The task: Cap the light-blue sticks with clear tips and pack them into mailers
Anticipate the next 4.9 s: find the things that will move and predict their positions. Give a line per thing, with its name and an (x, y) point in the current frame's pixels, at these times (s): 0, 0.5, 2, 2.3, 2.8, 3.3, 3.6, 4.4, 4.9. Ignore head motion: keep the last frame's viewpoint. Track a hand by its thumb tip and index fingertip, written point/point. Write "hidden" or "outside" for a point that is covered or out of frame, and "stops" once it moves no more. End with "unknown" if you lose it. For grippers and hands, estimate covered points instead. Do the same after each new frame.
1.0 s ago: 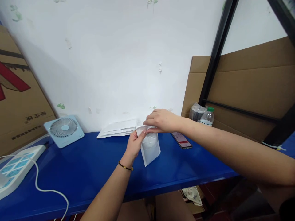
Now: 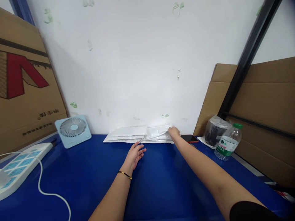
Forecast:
white bubble mailer: (130, 131) (127, 130) (149, 130) (126, 148) (101, 149) (111, 159) (108, 158) stops
bunch of light-blue sticks: hidden hidden (172, 155) (163, 161) (162, 163) stops
left hand: (143, 145)/(139, 143) (138, 142)/(138, 142) (160, 126)/(152, 116) (123, 141)/(122, 135) (98, 143)/(96, 141) (103, 159)/(85, 158) (154, 150)/(153, 148) (154, 153)/(152, 153) (155, 154)/(152, 156)
right hand: (170, 125)/(171, 124) (144, 128)/(142, 128) (164, 143)/(163, 148) (173, 145)/(173, 151) (167, 151)/(166, 152) (170, 152)/(168, 151) (171, 156)/(171, 154) (171, 155)/(171, 154) (168, 152)/(169, 152)

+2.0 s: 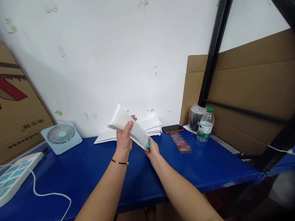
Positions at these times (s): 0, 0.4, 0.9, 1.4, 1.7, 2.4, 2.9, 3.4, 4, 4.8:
white bubble mailer: (130, 126) (109, 146) (87, 150) (99, 157) (96, 156) stops
bunch of light-blue sticks: (148, 144) (146, 151) stops
left hand: (130, 122)/(126, 114) (104, 139)/(104, 134) (82, 145)/(80, 143) (89, 158)/(72, 160) (138, 143)/(138, 141) (140, 146)/(139, 146) (141, 147)/(139, 149) (141, 148)/(140, 149) stops
right hand: (148, 136)/(147, 141) (156, 136)/(156, 141) (152, 142)/(152, 144) (155, 143)/(153, 143) (155, 146)/(156, 145) (155, 146)/(156, 145) (153, 143)/(154, 143) (155, 147)/(157, 146) (156, 148)/(157, 147) (159, 148)/(160, 146)

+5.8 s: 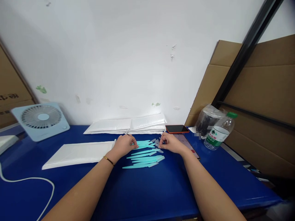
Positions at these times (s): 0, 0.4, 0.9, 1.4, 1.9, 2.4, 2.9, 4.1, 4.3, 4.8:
clear plastic tips: (156, 144) (156, 144) (156, 144) (156, 144) (156, 144) (156, 144) (156, 144) (160, 150) (162, 152) (162, 155)
left hand: (139, 147)/(136, 146) (141, 152)/(139, 152) (140, 154)/(137, 151) (140, 152)/(137, 150) (140, 154)/(137, 153) (142, 158)/(139, 156) (143, 162)/(140, 159) (149, 160)/(147, 145) (151, 166)/(149, 149) (137, 144)/(137, 145)
right hand: (159, 148)/(161, 147) (157, 151)/(158, 150) (157, 148)/(158, 148) (160, 150)/(160, 148) (160, 155)/(161, 152) (160, 158)/(161, 156) (163, 162)/(162, 157) (161, 141)/(155, 141) (160, 142)/(154, 142) (159, 142)/(158, 144)

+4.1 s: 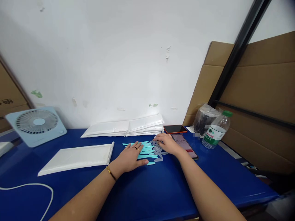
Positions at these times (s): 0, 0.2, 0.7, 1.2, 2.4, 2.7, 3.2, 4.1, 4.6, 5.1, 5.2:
bunch of light-blue sticks: (145, 152) (145, 155) (140, 159) stops
left hand: (148, 161)/(145, 146) (150, 168)/(147, 150) (136, 146)/(135, 146) (133, 140)/(135, 141) (136, 147)/(135, 149) (136, 146)/(135, 148) (137, 146)/(137, 145) (140, 147)/(138, 146) (138, 151)/(136, 151) (135, 147)/(135, 149) (134, 147)/(135, 148)
right hand: (159, 142)/(153, 142) (158, 143)/(153, 143) (158, 143)/(157, 145) (157, 136)/(156, 136) (157, 143)/(155, 145) (154, 143)/(153, 145) (159, 142)/(157, 143) (155, 146)/(153, 145) (158, 147)/(156, 147) stops

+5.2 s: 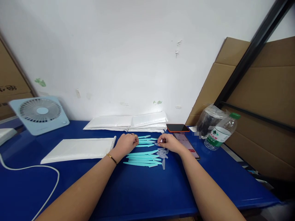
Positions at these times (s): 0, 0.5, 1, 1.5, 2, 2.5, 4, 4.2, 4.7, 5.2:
left hand: (136, 142)/(136, 144) (142, 147)/(141, 148) (142, 147)/(140, 148) (144, 146)/(143, 144) (148, 150)/(147, 144) (149, 150)/(150, 143) (142, 143)/(140, 146) (142, 143)/(140, 145) (143, 148)/(142, 146) (142, 146)/(141, 149)
right hand: (160, 144)/(159, 144) (160, 145)/(157, 146) (159, 146)/(157, 146) (163, 149)/(161, 148) (160, 143)/(159, 143) (161, 138)/(159, 137) (159, 143)/(158, 142) (158, 144)/(157, 143) (162, 150)/(160, 148) (160, 147)/(159, 147)

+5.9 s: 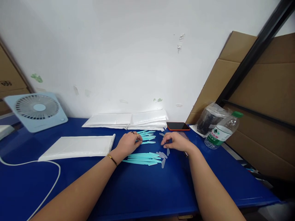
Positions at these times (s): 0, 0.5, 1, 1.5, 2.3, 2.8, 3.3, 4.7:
left hand: (142, 143)/(142, 143) (141, 151)/(140, 151) (142, 147)/(141, 147) (144, 147)/(143, 144) (143, 157)/(142, 156) (136, 137)/(135, 142) (136, 138)/(136, 143) (140, 138)/(139, 140)
right hand: (164, 148)/(161, 146) (167, 152)/(167, 148) (158, 147)/(157, 146) (157, 141)/(156, 141) (163, 136)/(163, 137) (159, 136)/(157, 137) (155, 139)/(150, 140) (159, 139)/(157, 138)

